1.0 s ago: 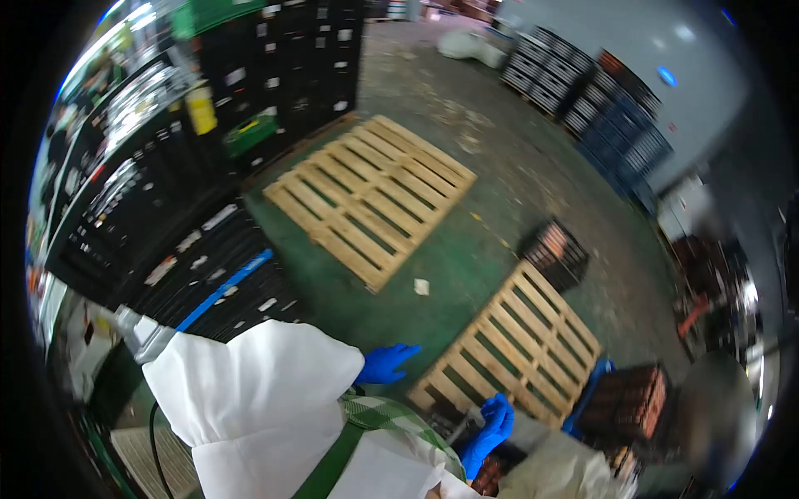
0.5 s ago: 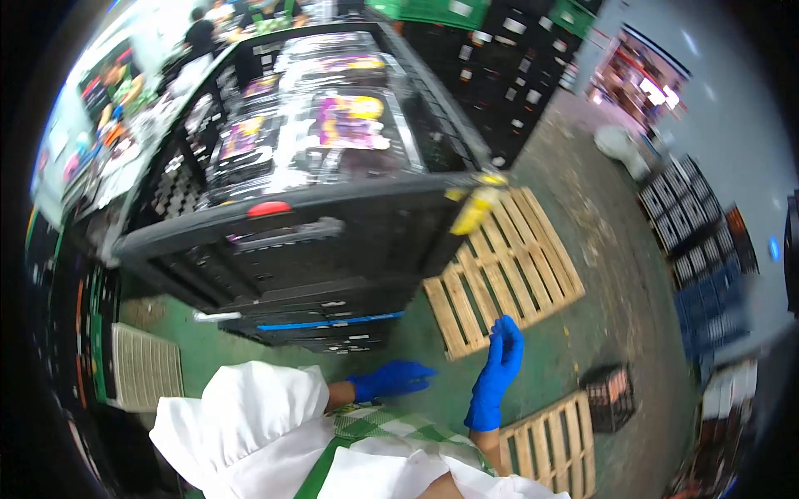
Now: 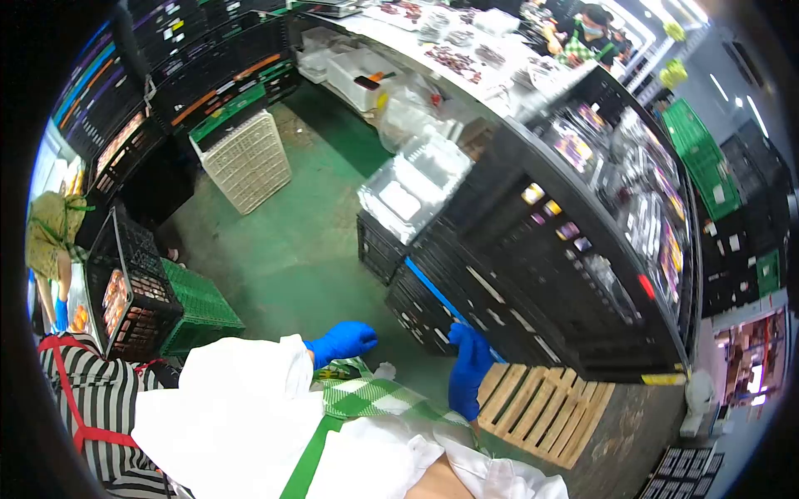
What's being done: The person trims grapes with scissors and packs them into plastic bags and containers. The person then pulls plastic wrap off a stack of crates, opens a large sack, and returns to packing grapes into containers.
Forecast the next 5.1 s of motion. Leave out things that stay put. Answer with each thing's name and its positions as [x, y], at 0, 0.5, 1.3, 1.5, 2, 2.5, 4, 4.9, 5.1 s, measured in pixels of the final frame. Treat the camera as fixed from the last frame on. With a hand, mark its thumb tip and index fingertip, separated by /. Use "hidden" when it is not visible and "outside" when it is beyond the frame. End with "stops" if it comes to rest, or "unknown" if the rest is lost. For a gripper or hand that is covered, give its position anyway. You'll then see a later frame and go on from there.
scissors with yellow and green handles: hidden hidden [428, 30] [428, 30] [432, 42] [459, 38] [488, 73] stops
clear plastic clamshell container with white label: hidden hidden [540, 69] [540, 69] [540, 69] [540, 69] [520, 38] [472, 20] [471, 25]
bunch of red grapes in a clear plastic bag: hidden hidden [538, 63] [538, 63] [538, 63] [538, 63] [508, 41] [464, 28] [464, 34]
left hand: [374, 345]/[374, 340] [291, 212]/[291, 212] [356, 70]/[355, 73] [380, 60]/[379, 62] [425, 42]/[434, 38] [453, 41]/[459, 40] [476, 24]/[478, 30] [453, 24]/[450, 24] [457, 26]/[455, 21]
right hand: [466, 337]/[462, 328] [327, 174]/[326, 174] [411, 49]/[410, 49] [425, 42]/[424, 43] [446, 37]/[449, 38] [465, 33]/[468, 39] [508, 44]/[513, 47] [477, 29]/[478, 34] [479, 40]/[475, 47]

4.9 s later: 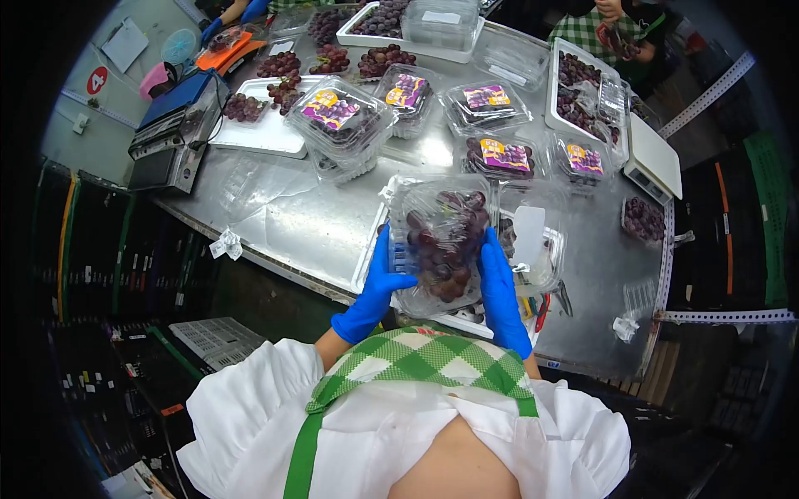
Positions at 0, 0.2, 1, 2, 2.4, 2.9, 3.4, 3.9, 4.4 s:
clear plastic clamshell container with white label: [464, 243] [464, 250] [506, 237] [438, 239] [300, 211] [276, 203] [262, 197] stops
bunch of red grapes in a clear plastic bag: [443, 243] [449, 251] [481, 246] [474, 287] [515, 291] [484, 282] [449, 263] [413, 237] [431, 241]
left hand: [413, 279]/[393, 223] [429, 281]/[401, 217] [482, 283]/[467, 195] [441, 277]/[412, 203] [236, 255]/[240, 228] [293, 246]/[290, 240] [372, 235]/[390, 225] [387, 212]/[419, 206] [391, 209]/[426, 200]
right hand: [486, 248]/[485, 231] [492, 243]/[481, 236] [526, 246]/[496, 226] [520, 270]/[501, 255] [524, 270]/[503, 255] [517, 265]/[494, 252] [484, 229]/[456, 222] [477, 198]/[446, 195] [482, 211]/[465, 209]

